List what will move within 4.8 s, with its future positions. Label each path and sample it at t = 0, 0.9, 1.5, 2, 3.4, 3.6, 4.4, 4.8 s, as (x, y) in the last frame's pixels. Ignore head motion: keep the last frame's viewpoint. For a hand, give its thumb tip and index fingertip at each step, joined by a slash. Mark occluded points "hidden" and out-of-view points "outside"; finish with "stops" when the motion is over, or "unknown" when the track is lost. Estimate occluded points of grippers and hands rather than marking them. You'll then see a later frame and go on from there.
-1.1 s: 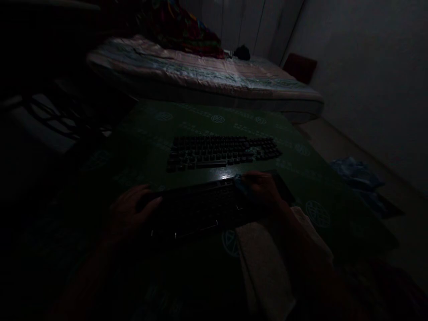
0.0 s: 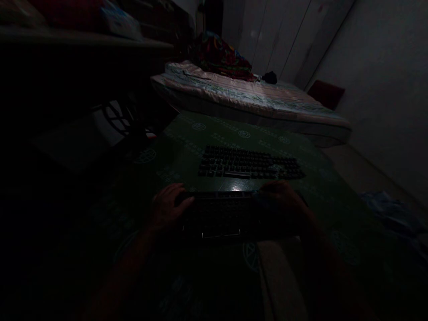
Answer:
small blue cleaning brush: (261, 196) (255, 188) (250, 195) (242, 196) (235, 197) (228, 196) stops
right hand: (260, 194)/(258, 196) (255, 191)/(255, 196) (250, 192)/(250, 195) (246, 193)/(245, 196) (236, 196)/(234, 199) (234, 196)/(232, 198) (230, 197)/(228, 199) (228, 198)/(225, 200)

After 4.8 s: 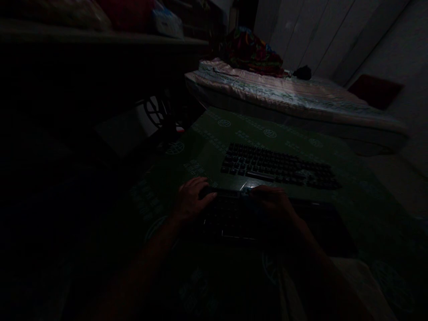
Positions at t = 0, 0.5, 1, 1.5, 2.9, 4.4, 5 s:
small blue cleaning brush: (248, 196) (245, 196) (249, 197) (244, 196) (235, 196) (225, 196) (220, 195)
right hand: (250, 197)/(247, 198) (249, 198)/(246, 200) (249, 198)/(246, 199) (249, 198)/(246, 199) (238, 196)/(235, 199) (229, 197)/(228, 200) (227, 197)/(223, 197)

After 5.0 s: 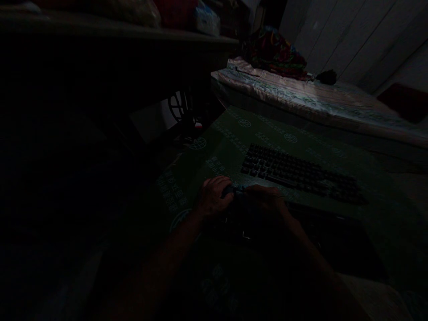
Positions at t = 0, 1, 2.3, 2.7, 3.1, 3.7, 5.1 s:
small blue cleaning brush: (241, 193) (235, 191) (245, 194) (246, 194) (259, 194) (252, 194) (251, 195)
left hand: (231, 194)/(234, 186) (224, 189)/(233, 183) (220, 186)/(227, 179) (220, 184)/(226, 178) (221, 184)/(226, 179) (221, 183)/(225, 179) (223, 185)/(227, 182)
right hand: (249, 196)/(244, 196) (242, 194)/(238, 194) (247, 193)/(244, 198) (246, 194)/(244, 197) (260, 193)/(257, 196) (257, 194)/(254, 198) (252, 195)/(250, 200)

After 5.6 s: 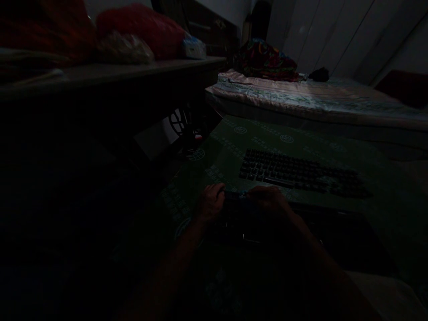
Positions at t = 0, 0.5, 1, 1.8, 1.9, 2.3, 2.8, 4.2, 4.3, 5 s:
small blue cleaning brush: (244, 199) (244, 200) (244, 198) (240, 199) (240, 199) (236, 197) (234, 197) (236, 197) (237, 195) (244, 196)
right hand: (250, 198)/(247, 201) (247, 198)/(245, 203) (246, 197)/(243, 201) (243, 198)/(241, 203) (243, 197)/(241, 202) (240, 197)/(236, 201) (237, 197)/(234, 201) (238, 196)/(234, 198) (240, 195)/(235, 197) (243, 195)/(239, 199)

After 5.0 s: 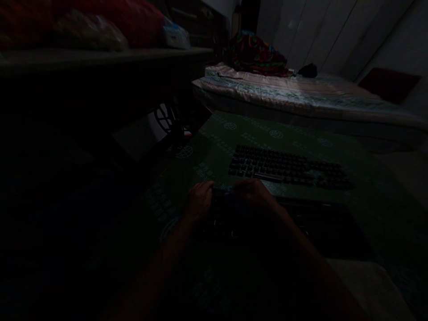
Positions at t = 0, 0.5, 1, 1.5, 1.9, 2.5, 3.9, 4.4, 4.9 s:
small blue cleaning brush: (233, 193) (233, 194) (240, 194) (243, 193) (239, 194) (238, 194) (232, 194) stops
right hand: (231, 193)/(228, 197) (237, 192)/(235, 196) (241, 193)/(239, 197) (245, 192)/(243, 195) (243, 192)/(242, 196) (239, 193)/(238, 196) (234, 193)/(231, 197) stops

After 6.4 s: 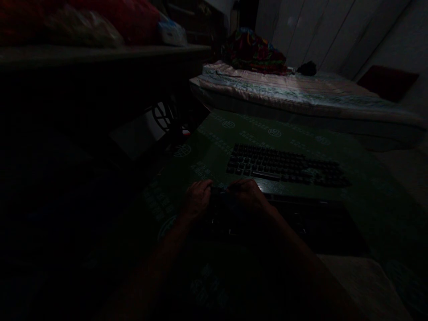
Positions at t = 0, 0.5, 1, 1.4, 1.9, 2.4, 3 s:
small blue cleaning brush: (226, 194) (223, 193) (226, 191) (248, 183) (239, 193) (237, 195) (233, 195)
right hand: (227, 191)/(225, 196) (226, 191)/(223, 195) (229, 188)/(227, 191) (249, 178)/(249, 181) (240, 191)/(240, 195) (239, 193)/(237, 198) (236, 194)/(233, 197)

